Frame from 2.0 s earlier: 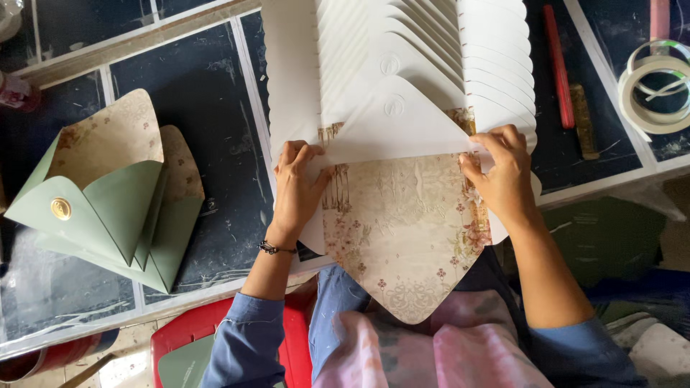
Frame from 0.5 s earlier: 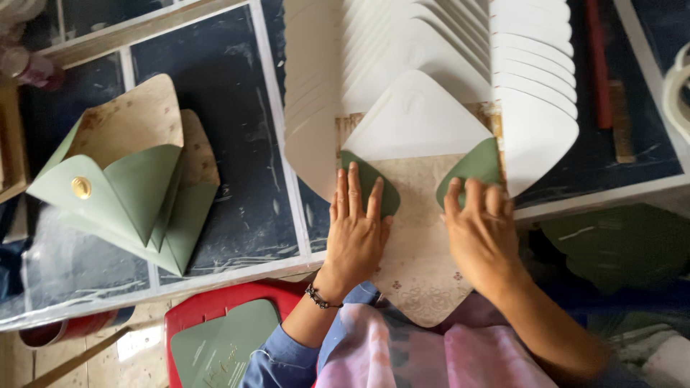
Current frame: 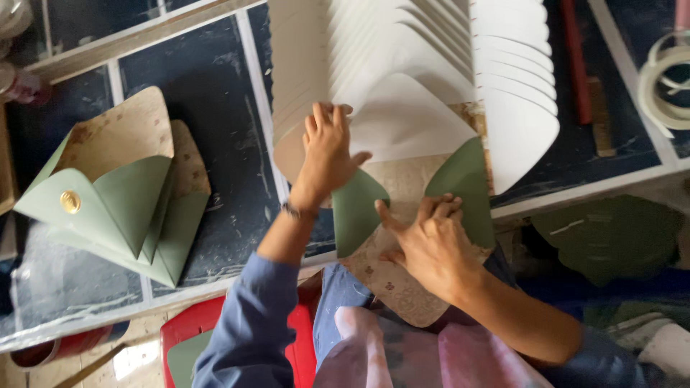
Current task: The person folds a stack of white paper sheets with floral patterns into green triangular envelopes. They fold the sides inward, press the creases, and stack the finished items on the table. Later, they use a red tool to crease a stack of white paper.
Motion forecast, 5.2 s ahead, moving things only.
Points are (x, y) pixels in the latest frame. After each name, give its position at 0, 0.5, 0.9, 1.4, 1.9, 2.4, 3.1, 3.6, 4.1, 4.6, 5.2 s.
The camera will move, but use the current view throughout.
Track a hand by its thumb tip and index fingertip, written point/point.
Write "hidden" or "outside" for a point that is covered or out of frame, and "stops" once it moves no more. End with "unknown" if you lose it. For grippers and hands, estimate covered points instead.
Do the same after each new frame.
green envelope with floral lining: (413, 205) (424, 200) (413, 196) (405, 216) (99, 180) (74, 178) stops
green envelope with floral lining: (464, 116) (464, 116) (464, 116) (464, 116) (408, 165) (411, 194) (415, 202) (415, 203) (413, 207) (413, 203) (418, 199)
left hand: (370, 161)/(348, 112) (413, 214)/(426, 169) (405, 203)/(397, 153) (383, 194)/(357, 176) (113, 212)/(101, 238) (346, 170)/(326, 131) (337, 165)/(334, 157) (298, 206)/(288, 196) (385, 217)/(368, 175) (385, 217)/(369, 175) (410, 212)/(430, 145)
right hand: (381, 258)/(375, 205) (393, 273)/(392, 219) (380, 200)/(397, 145) (473, 170)/(476, 149) (526, 169)/(525, 185) (508, 162)/(505, 154) (471, 144)/(480, 133) (533, 169)/(562, 144) (430, 208)/(454, 170) (399, 258)/(395, 188) (391, 266)/(388, 207)

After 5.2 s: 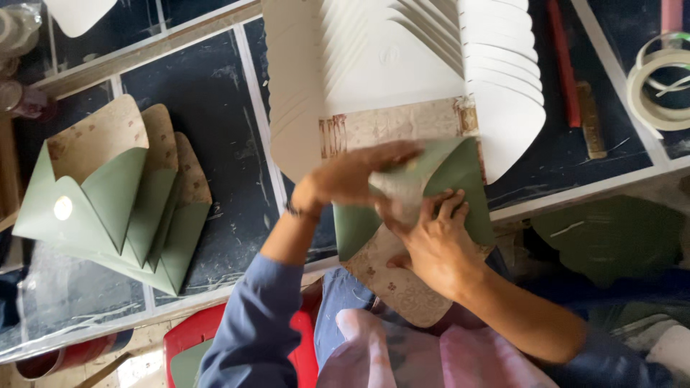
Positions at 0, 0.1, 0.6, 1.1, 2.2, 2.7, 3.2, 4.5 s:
green envelope with floral lining: (412, 203) (410, 204) (409, 201) (410, 209) (78, 183) stops
green envelope with floral lining: (394, 125) (394, 125) (394, 125) (394, 125) (401, 190) (411, 198) (411, 198) (408, 207)
left hand: (403, 216)/(422, 149) (416, 226)/(424, 164) (407, 202)/(397, 155) (387, 215)/(374, 154) (327, 167)/(314, 135) (336, 165)/(326, 150) (334, 169)/(328, 156) (386, 227)/(366, 177)
right hand: (388, 269)/(383, 211) (384, 271)/(389, 214) (374, 210)/(394, 150) (431, 189)/(448, 147) (534, 197)/(548, 214) (475, 147)/(475, 129) (469, 144)/(475, 130) (428, 209)/(442, 173)

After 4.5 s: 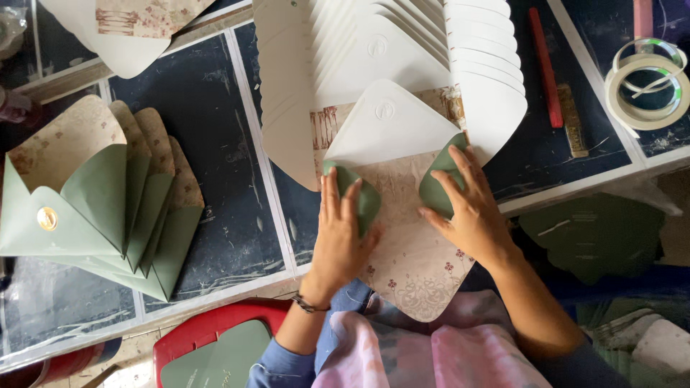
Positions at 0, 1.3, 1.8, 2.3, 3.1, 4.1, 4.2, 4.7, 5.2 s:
green envelope with floral lining: (401, 207) (410, 200) (408, 198) (404, 196) (76, 127) (48, 190) stops
green envelope with floral lining: (328, 121) (328, 121) (328, 121) (328, 121) (328, 121) (399, 186) stops
left hand: (379, 228)/(360, 178) (364, 172)/(337, 120) (417, 216)/(425, 169) (398, 197)/(371, 152) (73, 212)/(43, 212) (339, 165)/(319, 143) (337, 164)/(318, 147) (332, 164)/(316, 149) (324, 175)/(322, 159)
right hand: (421, 208)/(433, 173) (381, 253)/(374, 199) (399, 261)/(396, 216) (390, 203)/(399, 150) (512, 149)/(519, 149) (466, 144)/(467, 129) (457, 140)/(463, 117) (455, 143)/(460, 123) (464, 143)/(465, 133)

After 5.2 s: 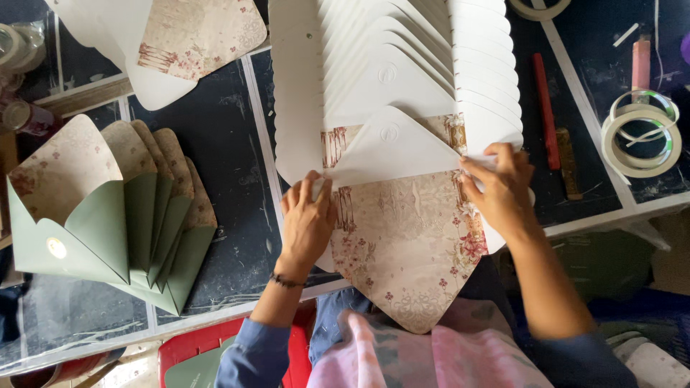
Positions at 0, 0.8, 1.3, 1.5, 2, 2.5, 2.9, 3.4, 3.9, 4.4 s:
left hand: (333, 202)/(331, 186) (385, 237)/(363, 200) (382, 240)/(363, 201) (382, 241)/(362, 201) (383, 239)/(363, 199) (379, 240)/(364, 200) (367, 233)/(352, 191) (418, 244)/(426, 182) (408, 222)/(410, 182) (384, 214)/(370, 174)
right hand: (467, 177)/(468, 168) (420, 223)/(442, 192) (424, 225)/(437, 194) (429, 222)/(441, 190) (433, 220)/(442, 193) (429, 220)/(440, 196) (387, 262)/(371, 217) (387, 266)/(387, 227) (378, 210)/(391, 170) (411, 217)/(434, 169)

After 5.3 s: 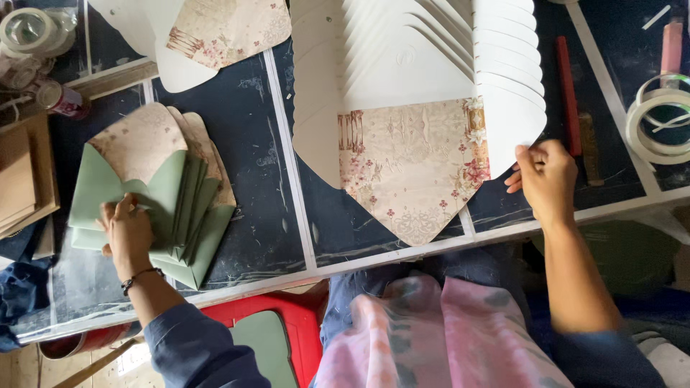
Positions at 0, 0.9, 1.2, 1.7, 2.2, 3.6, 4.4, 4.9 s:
green envelope with floral lining: (132, 181) (100, 172) stops
green envelope with floral lining: (414, 149) (417, 195) (414, 197) (416, 200) stops
left hand: (136, 217)/(133, 196) (358, 165)/(344, 136) (356, 163)/(342, 148) (354, 164)/(346, 155) (316, 198)/(309, 181) (393, 215)/(380, 177) (423, 208)/(436, 170) (411, 198)/(393, 154)
right hand: (519, 147)/(521, 157) (483, 155)/(490, 136) (476, 152)/(480, 138) (477, 154)/(480, 140) (526, 171)/(553, 151) (389, 247)/(396, 186) (417, 249)/(413, 216) (420, 191)/(439, 149)

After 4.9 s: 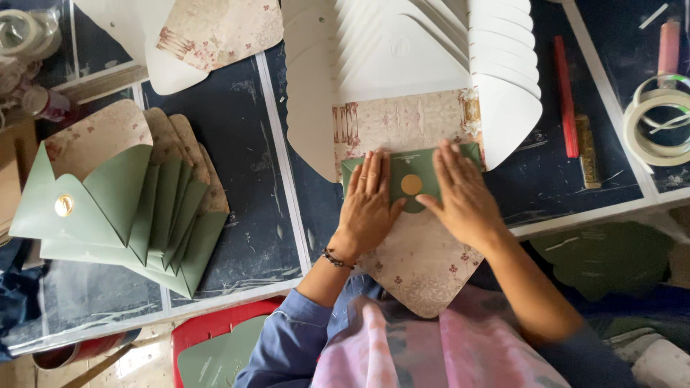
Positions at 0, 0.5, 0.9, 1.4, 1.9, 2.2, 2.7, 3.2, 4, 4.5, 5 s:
green envelope with floral lining: (415, 203) (373, 171) (84, 174) (88, 170) stops
green envelope with floral lining: (405, 123) (405, 123) (397, 151) (401, 217) (416, 212) (418, 209) (421, 212) (416, 215) (416, 217) (397, 223) (401, 220)
left hand: (406, 202)/(387, 158) (307, 184)/(297, 167) (80, 207)/(48, 221) (354, 178)/(341, 144) (355, 176)/(336, 160) (354, 176)/(335, 162) (346, 184)/(341, 169) (331, 218)/(318, 189) (390, 231)/(368, 187) (388, 228)/(367, 186) (382, 228)/(368, 186)
right hand: (414, 196)/(433, 152) (507, 169)/(512, 165) (506, 137)/(503, 151) (522, 211)/(527, 234) (470, 161)/(475, 145) (471, 162)/(475, 149) (473, 165)/(474, 157) (488, 199)/(495, 182) (423, 218)/(448, 183) (431, 216)/(446, 184) (388, 256)/(382, 206)

